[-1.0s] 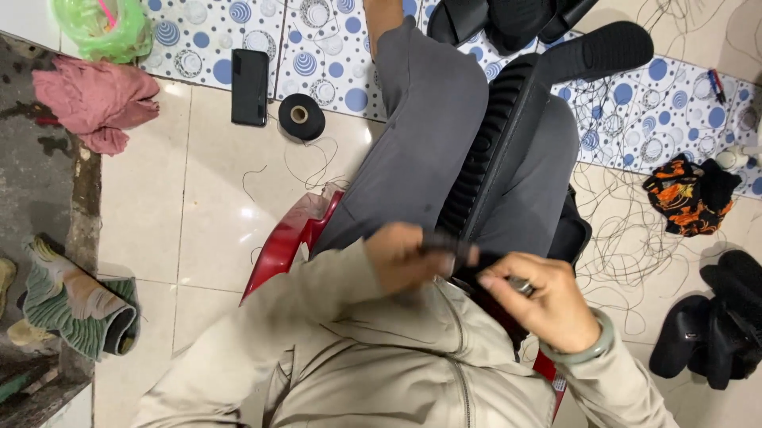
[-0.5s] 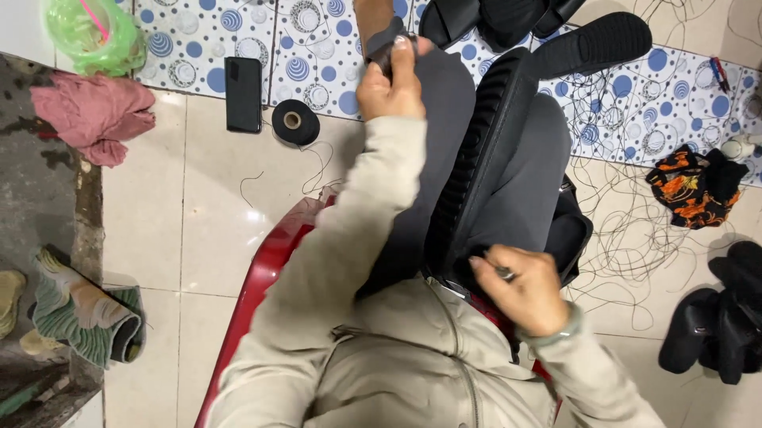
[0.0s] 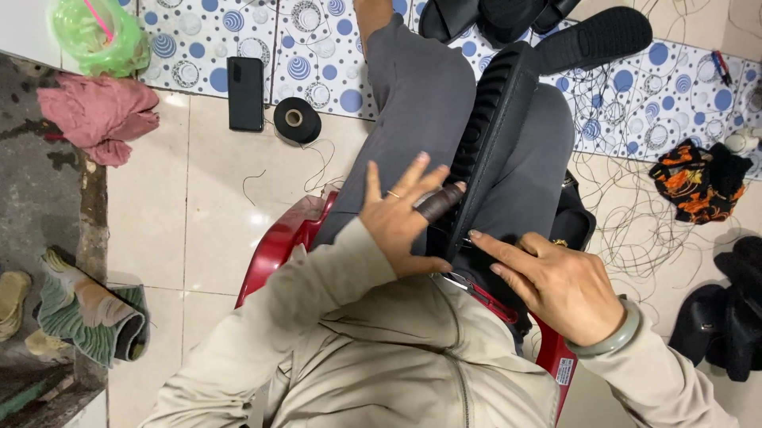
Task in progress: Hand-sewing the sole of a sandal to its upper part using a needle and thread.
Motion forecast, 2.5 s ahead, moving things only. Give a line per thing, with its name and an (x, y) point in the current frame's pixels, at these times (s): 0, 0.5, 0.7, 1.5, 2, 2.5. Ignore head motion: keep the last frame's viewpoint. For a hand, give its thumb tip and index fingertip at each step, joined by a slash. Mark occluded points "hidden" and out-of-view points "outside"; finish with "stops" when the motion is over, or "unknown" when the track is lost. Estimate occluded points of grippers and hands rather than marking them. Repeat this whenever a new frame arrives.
sewing awl with metal needle: (479, 247) (477, 246) (478, 246) (484, 249) (533, 268) (509, 248)
black sewing thread: hidden hidden hidden (432, 246) (490, 250) (473, 248)
left hand: (449, 266)/(459, 182) (453, 276)/(470, 185) (456, 275)/(473, 187) (442, 307)/(442, 296) (464, 266)/(451, 221) (453, 281)/(442, 211)
right hand: (497, 265)/(479, 232) (501, 264)/(479, 228) (512, 255)/(461, 218) (484, 260)/(477, 223) (544, 290)/(520, 233) (488, 254)/(496, 242)

